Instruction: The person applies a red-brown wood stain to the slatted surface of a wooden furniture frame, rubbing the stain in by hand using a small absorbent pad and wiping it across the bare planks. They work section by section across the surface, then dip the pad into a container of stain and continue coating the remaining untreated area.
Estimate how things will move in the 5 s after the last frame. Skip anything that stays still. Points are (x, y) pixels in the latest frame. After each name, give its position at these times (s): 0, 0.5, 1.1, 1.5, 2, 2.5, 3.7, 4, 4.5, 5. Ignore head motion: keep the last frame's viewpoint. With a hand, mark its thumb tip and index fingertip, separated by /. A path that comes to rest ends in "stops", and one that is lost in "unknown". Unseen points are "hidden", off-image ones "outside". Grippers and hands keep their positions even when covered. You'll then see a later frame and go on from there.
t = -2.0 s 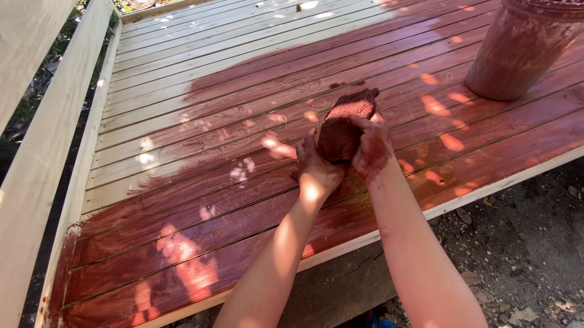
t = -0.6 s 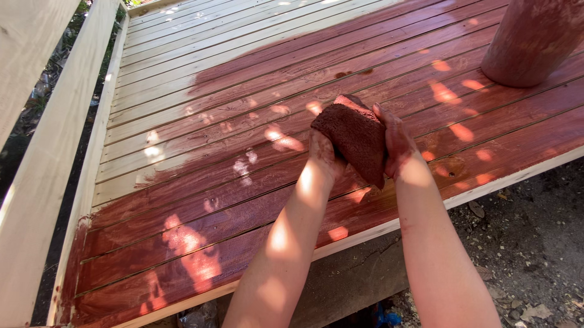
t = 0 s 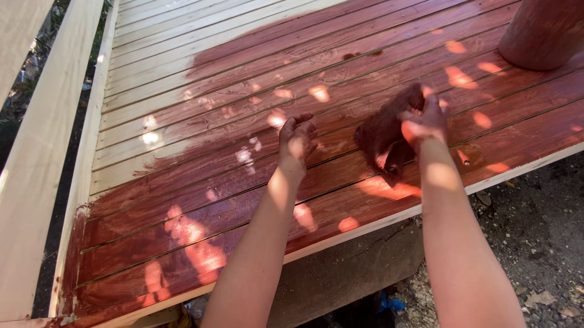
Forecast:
stain-soaked red-brown pad: (388, 132) (395, 127) (196, 200) (159, 212) (293, 129) (376, 115) (210, 152) (280, 118) (434, 85) (326, 123)
left hand: (311, 122)/(311, 116) (291, 149)/(284, 134) (161, 175)/(150, 166) (132, 201)/(125, 192) (222, 173)/(214, 160) (230, 176)/(209, 161) (160, 180)/(151, 167) (225, 151)/(213, 143) (310, 136)/(295, 117) (307, 113)/(299, 101)
right hand: (406, 105)/(431, 79) (357, 152)/(391, 112) (172, 241)/(162, 197) (138, 249)/(127, 208) (296, 149)/(292, 122) (360, 133)/(368, 106) (208, 172)/(205, 143) (275, 139)/(279, 113) (418, 93)/(436, 70) (321, 144)/(323, 113)

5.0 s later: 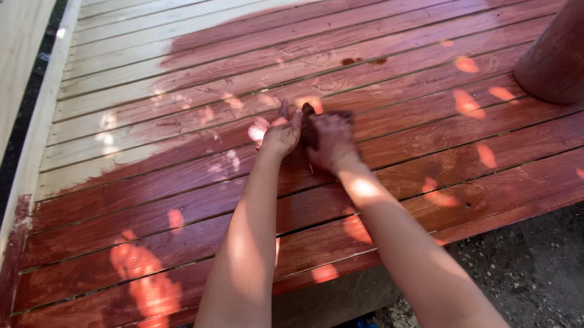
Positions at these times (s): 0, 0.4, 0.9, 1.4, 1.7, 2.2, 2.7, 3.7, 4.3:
stain-soaked red-brown pad: (318, 128) (289, 124) (153, 154) (173, 151) (309, 110) (163, 155) (112, 171) (105, 173) (114, 198)
left hand: (299, 114)/(291, 100) (220, 134)/(208, 115) (125, 151)/(111, 134) (146, 155)/(138, 144) (117, 167)/(109, 153) (124, 188)/(89, 174) (120, 205)/(89, 181) (111, 192)/(88, 181) (72, 161)/(86, 164)
right hand: (311, 150)/(316, 116) (282, 144)/(282, 115) (147, 185)/(138, 146) (180, 174)/(176, 146) (300, 125)/(306, 105) (167, 177)/(160, 152) (120, 187)/(96, 172) (113, 185)/(103, 172) (119, 216)/(102, 203)

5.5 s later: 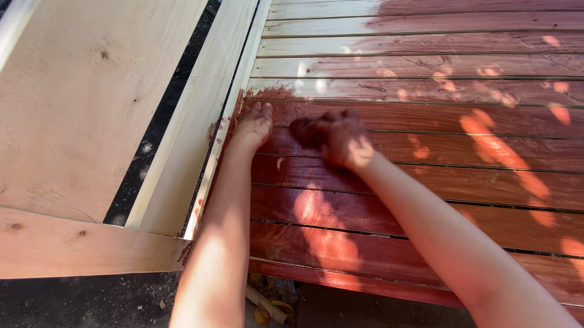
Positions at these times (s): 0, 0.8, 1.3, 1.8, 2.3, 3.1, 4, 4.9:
stain-soaked red-brown pad: (313, 132) (385, 223) (559, 147) (296, 128) (307, 117) outside (290, 135) (480, 158)
left hand: (272, 103)/(260, 99) (344, 150)/(336, 121) (299, 125)/(288, 110) (270, 97)/(260, 92) (293, 100)/(283, 93) (445, 138)/(432, 112) (266, 107)/(255, 88) (408, 129)/(400, 104)
right hand: (325, 150)/(313, 131) (406, 251)/(377, 225) (542, 149)/(564, 130) (276, 138)/(281, 104) (303, 133)/(302, 108) outside (262, 151)/(280, 112) (476, 178)/(466, 151)

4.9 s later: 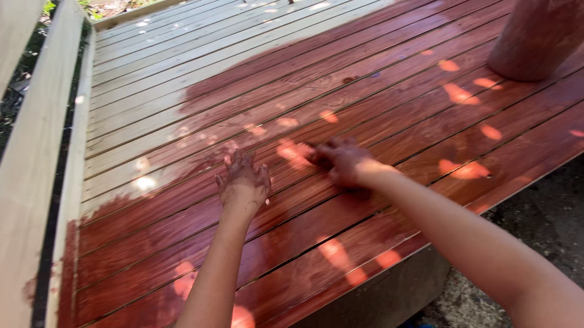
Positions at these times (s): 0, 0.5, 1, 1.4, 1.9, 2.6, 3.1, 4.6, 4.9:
stain-soaked red-brown pad: (328, 159) (451, 116) (413, 170) (259, 254) outside (253, 294) (180, 283) outside (169, 283)
left hand: (264, 167)/(251, 151) (352, 178)/(333, 153) (324, 204)/(310, 173) (248, 211)/(232, 190) (106, 285)/(79, 257) (128, 257)/(130, 241) (136, 238)/(133, 221) (94, 250)/(91, 232) (102, 254)/(97, 235)
right hand: (335, 175)/(318, 159) (446, 127)/(447, 99) (424, 198)/(406, 160) (278, 297)/(251, 257) outside (269, 297)/(244, 297) (198, 292)/(170, 291) outside (135, 282)/(122, 266)

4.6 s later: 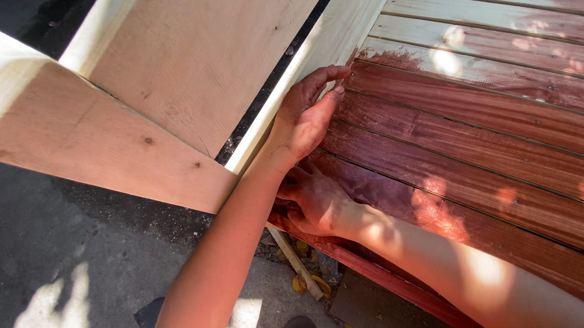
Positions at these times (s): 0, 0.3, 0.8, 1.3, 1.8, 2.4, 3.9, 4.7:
stain-soaked red-brown pad: (290, 205) (340, 160) (306, 194) (300, 205) (314, 217) (331, 211) (317, 165) (344, 124)
left hand: (341, 90)/(346, 71) (342, 99)/(347, 77) (358, 88)/(360, 65) (354, 82)/(358, 62) (361, 83)/(365, 64) (362, 79)/(367, 62) (340, 75)/(347, 63) (319, 185)/(311, 146)
right hand: (290, 199)/(273, 178) (323, 136)/(322, 115) (300, 181)/(287, 161) (288, 194)/(282, 177) (282, 207)/(271, 190) (311, 209)/(292, 197) (312, 141)/(315, 130) (337, 103)/(320, 96)

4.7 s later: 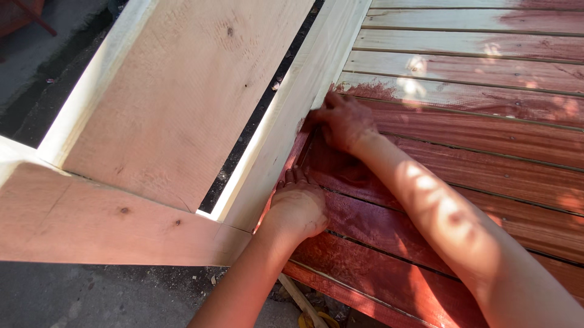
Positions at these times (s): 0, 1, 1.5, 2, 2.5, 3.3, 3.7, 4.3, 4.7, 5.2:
stain-soaked red-brown pad: (333, 150) (344, 115) (344, 112) (343, 111) (297, 226) (341, 86) (354, 81) outside outside (379, 108)
left hand: (316, 214)/(304, 175) (328, 179)/(307, 142) (321, 177)/(309, 134) (321, 171)/(305, 136) (307, 124)/(304, 92) (329, 134)/(309, 105) (326, 138)/(305, 102) (406, 132)/(396, 110) (388, 140)/(385, 114) (378, 111)/(368, 87)
right hand: (324, 131)/(307, 126) (338, 90)/(327, 86) (344, 102)/(323, 94) (340, 85)/(339, 77) (304, 212)/(289, 207) (338, 102)/(353, 65) (349, 78)/(350, 67) outside outside (380, 117)/(372, 95)

